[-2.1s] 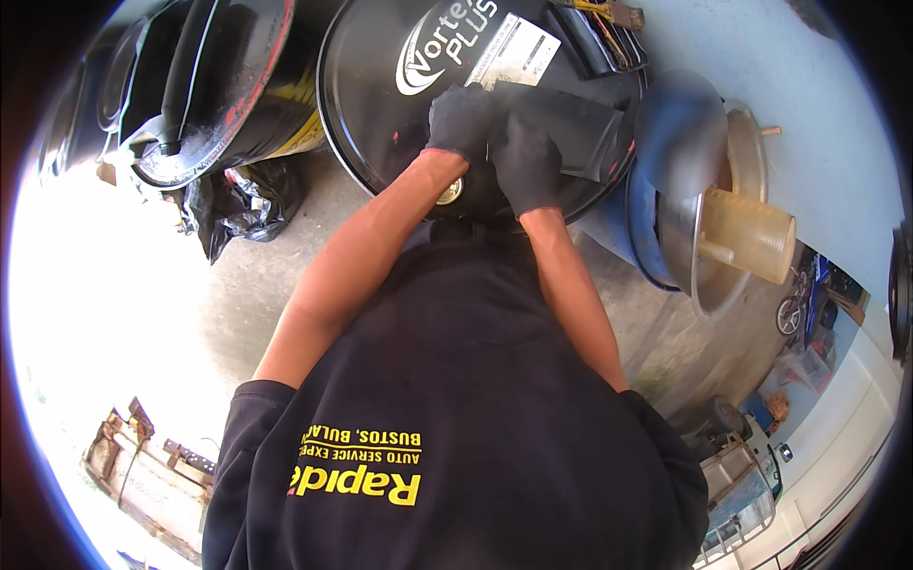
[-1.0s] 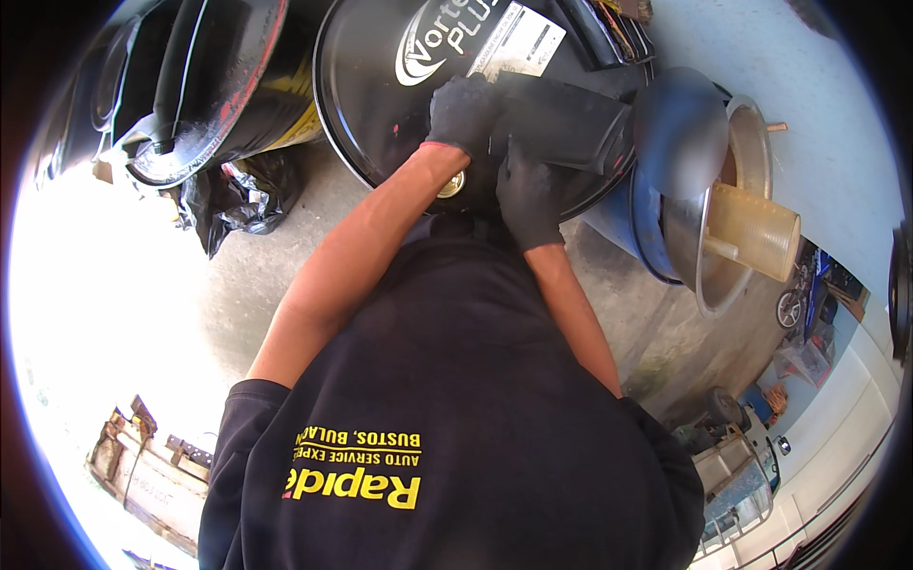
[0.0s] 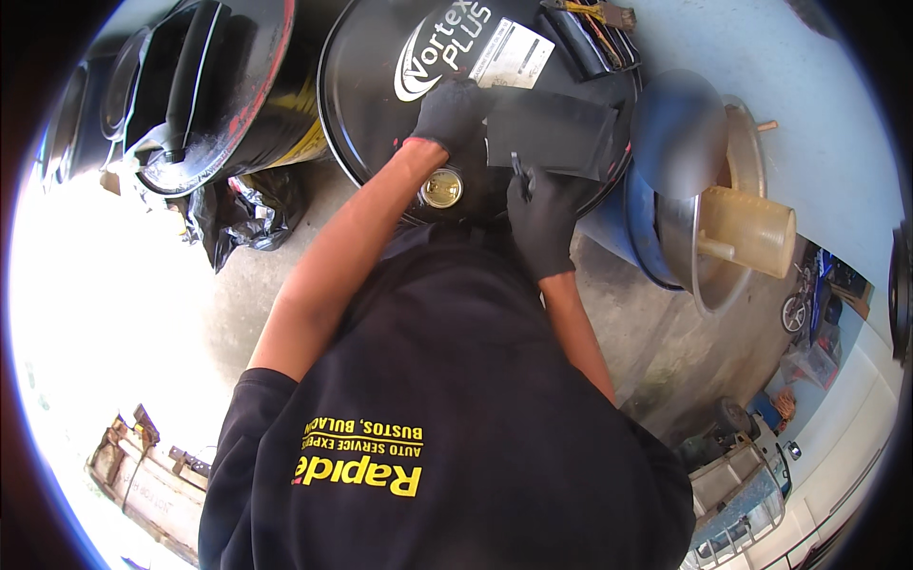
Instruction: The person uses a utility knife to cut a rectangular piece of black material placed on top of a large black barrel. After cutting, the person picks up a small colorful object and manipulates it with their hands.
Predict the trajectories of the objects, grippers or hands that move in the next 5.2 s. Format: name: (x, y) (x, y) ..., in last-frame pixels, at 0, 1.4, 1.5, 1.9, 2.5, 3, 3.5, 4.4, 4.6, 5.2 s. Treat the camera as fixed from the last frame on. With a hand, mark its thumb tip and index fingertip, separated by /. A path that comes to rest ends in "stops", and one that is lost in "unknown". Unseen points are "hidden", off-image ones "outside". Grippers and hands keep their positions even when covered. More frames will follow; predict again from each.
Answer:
utility knife: (519, 171) (499, 133) (500, 135) (503, 135) (500, 136) (491, 127) (495, 145) (496, 174) (495, 177) (547, 174)
left hand: (486, 109)/(488, 105) (490, 102)/(495, 87) (490, 102)/(495, 87) (489, 101)/(496, 93) (492, 104)/(497, 88) (495, 105)/(501, 92) (495, 106)/(502, 92) (493, 102)/(500, 90) (495, 104)/(501, 94) (483, 107)/(487, 100)
right hand: (516, 180)/(521, 174) (498, 132)/(500, 120) (499, 132)/(500, 121) (500, 133)/(502, 119) (500, 132)/(500, 120) (495, 130)/(498, 127) (493, 151)/(497, 148) (499, 187)/(500, 173) (496, 190)/(496, 179) (543, 186)/(550, 169)

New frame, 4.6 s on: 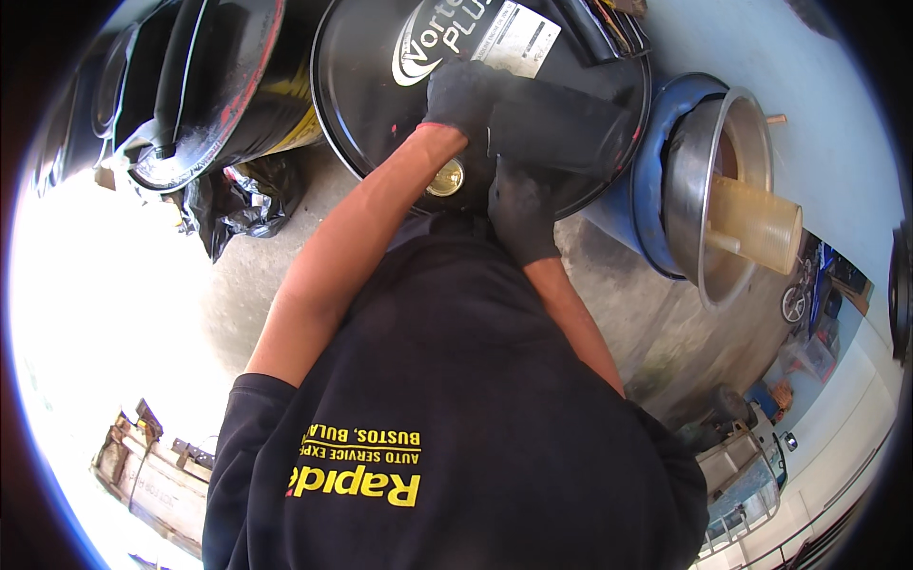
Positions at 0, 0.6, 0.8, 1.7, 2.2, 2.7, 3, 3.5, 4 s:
black plastic sheet with Valvoline label: (556, 124) (557, 125) (557, 126) (594, 112) (639, 131) (709, 110) (720, 118) (640, 145) (612, 127)
utility knife: (499, 165) (553, 163) (586, 151) (644, 79) (702, 80) (781, 201) (786, 221) (715, 116) (675, 89)
left hand: (500, 89)/(506, 79) (487, 93)/(491, 85) (481, 129)/(474, 124) (532, 119)/(532, 120) (584, 134)/(569, 135) (581, 196)/(624, 203) (593, 211)/(625, 221) (602, 141)/(586, 131) (569, 138)/(581, 109)
right hand: (500, 179)/(500, 167) (549, 176)/(556, 158) (579, 160)/(588, 146) (626, 83)/(632, 70) (680, 86)/(683, 66) (748, 196)/(751, 170) (744, 214)/(756, 186) (688, 125)/(699, 89) (648, 95)/(666, 69)

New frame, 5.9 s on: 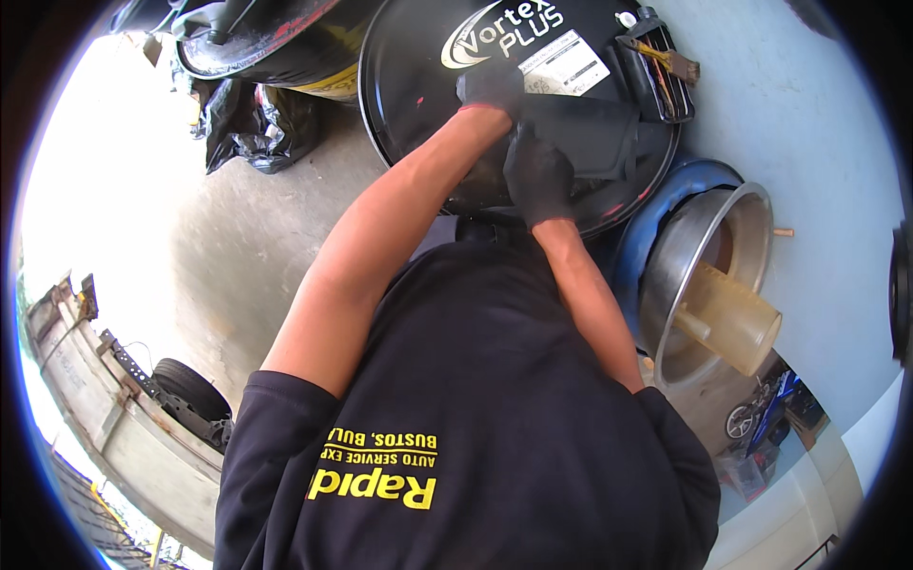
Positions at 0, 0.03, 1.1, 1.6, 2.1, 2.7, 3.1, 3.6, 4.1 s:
utility knife: (519, 131) (520, 133) (522, 169) (522, 183) (527, 197) (536, 135) (534, 135) (531, 133) (527, 148)
right hand: (517, 137)/(522, 135) (517, 138)/(522, 136) (525, 180)/(529, 170) (525, 194)/(529, 186) (528, 192)/(532, 185) (533, 140)/(537, 127) (531, 139)/(537, 125) (529, 139)/(532, 132) (528, 153)/(534, 150)

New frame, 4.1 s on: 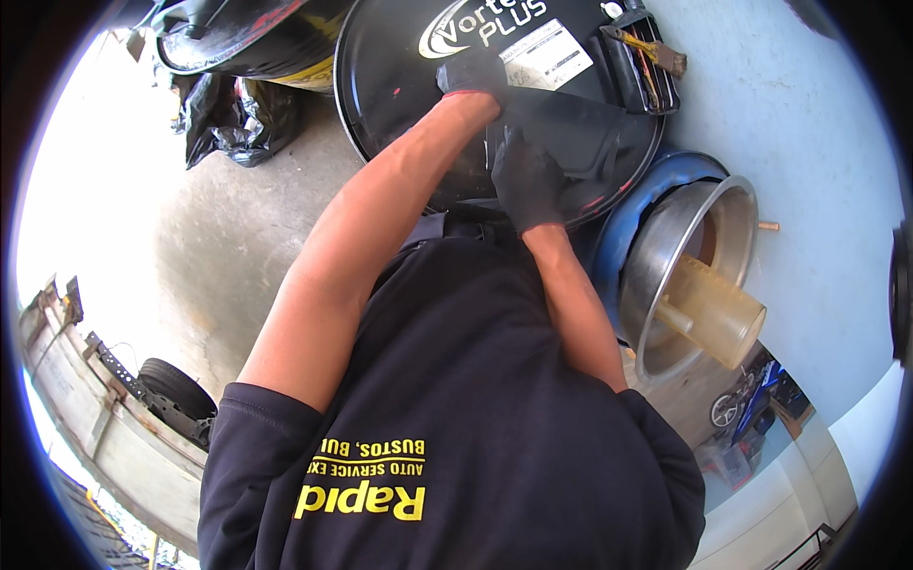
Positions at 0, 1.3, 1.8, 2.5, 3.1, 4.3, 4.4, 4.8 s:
utility knife: (505, 138) (505, 175) (538, 154) (523, 129) (522, 130) (517, 134) (517, 135) (516, 147)
left hand: (492, 71)/(488, 61) (494, 58)/(486, 56) (491, 71)/(488, 55) (493, 89)/(489, 57) (492, 86)/(489, 56) (510, 95)/(492, 69) (510, 92)/(492, 73) (506, 90)/(496, 78)
right hand: (507, 143)/(512, 140) (508, 187)/(515, 179) (532, 158)/(538, 151) (522, 135)/(530, 118) (520, 135)/(526, 122) (518, 136)/(520, 131) (518, 137)/(520, 134) (517, 150)/(519, 149)

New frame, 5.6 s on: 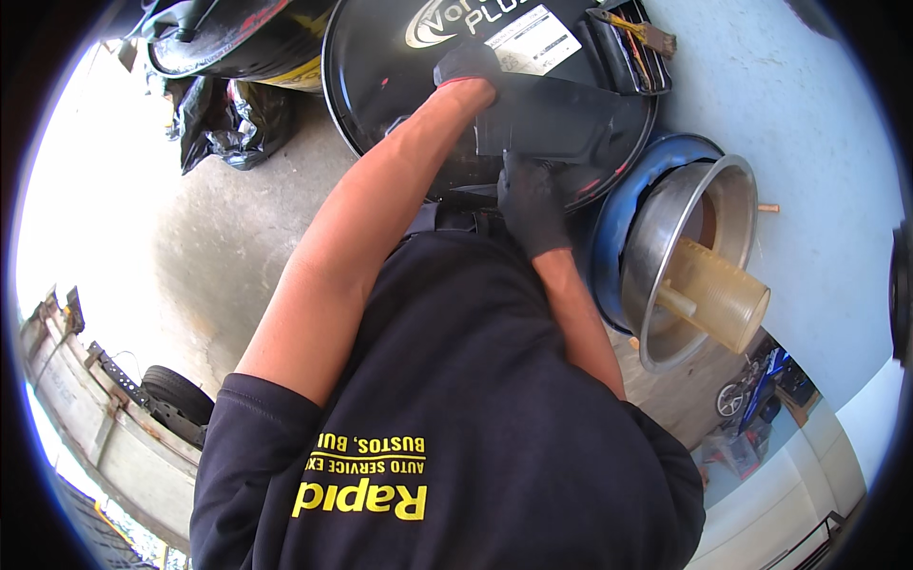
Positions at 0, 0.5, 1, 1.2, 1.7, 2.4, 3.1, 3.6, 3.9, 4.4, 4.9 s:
utility knife: (506, 162) (517, 172) (520, 119) (520, 119) (520, 120) (516, 119) (512, 140) (511, 159) (506, 168) (542, 164) (613, 126)
left hand: (501, 80)/(483, 61) (500, 80)/(485, 62) (501, 82)/(483, 63) (501, 82)/(483, 64) (503, 82)/(483, 65) (503, 82)/(484, 66) (502, 81)/(486, 65) (503, 80)/(485, 62) (505, 81)/(486, 65) (497, 80)/(474, 71) (473, 125)/(459, 118)
right hand: (509, 171)/(511, 160) (517, 173)/(520, 162) (516, 123)/(522, 108) (515, 124)/(521, 109) (514, 126)/(521, 111) (513, 126)/(518, 111) (511, 146)/(515, 145) (512, 166)/(515, 158) (507, 175)/(511, 160) (545, 176)/(550, 160) (590, 123)/(612, 123)

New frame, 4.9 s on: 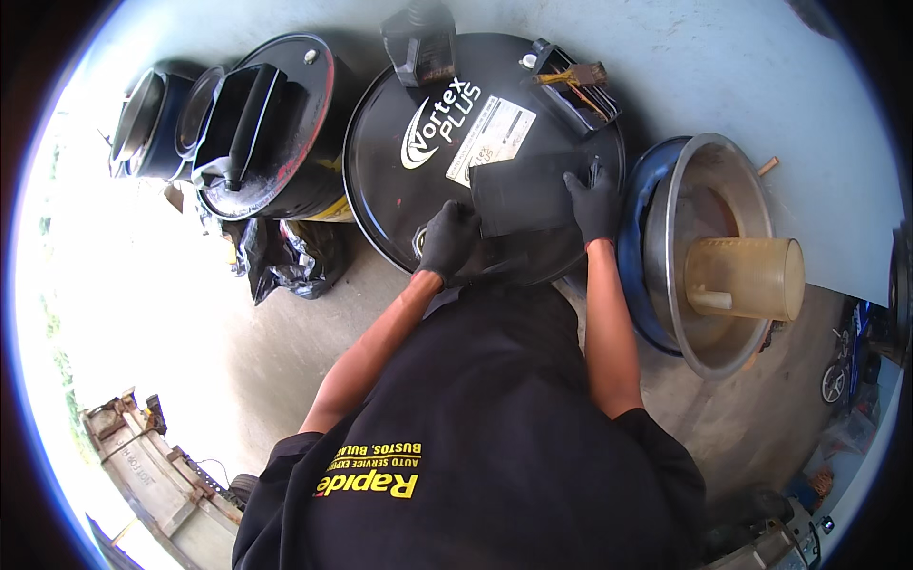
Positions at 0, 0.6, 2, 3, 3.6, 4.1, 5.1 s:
black plastic sheet with Valvoline label: (528, 194) (525, 188) (513, 199) (512, 198) (504, 179) (513, 152) (518, 158)
utility knife: (593, 170) (638, 154) (620, 152) (595, 156) (571, 160) (533, 155) (493, 181)
left hand: (477, 217)/(466, 215) (435, 180)/(436, 180) (410, 184)/(428, 204) (444, 209)/(470, 205) (448, 178)/(466, 189) (486, 180)/(492, 181) (471, 160)/(451, 153)
right hand: (573, 176)/(593, 168) (616, 157)/(610, 160) (607, 153)/(592, 157) (581, 159)/(563, 162) (557, 168)/(552, 168) (537, 163)/(534, 155) (489, 179)/(501, 181)

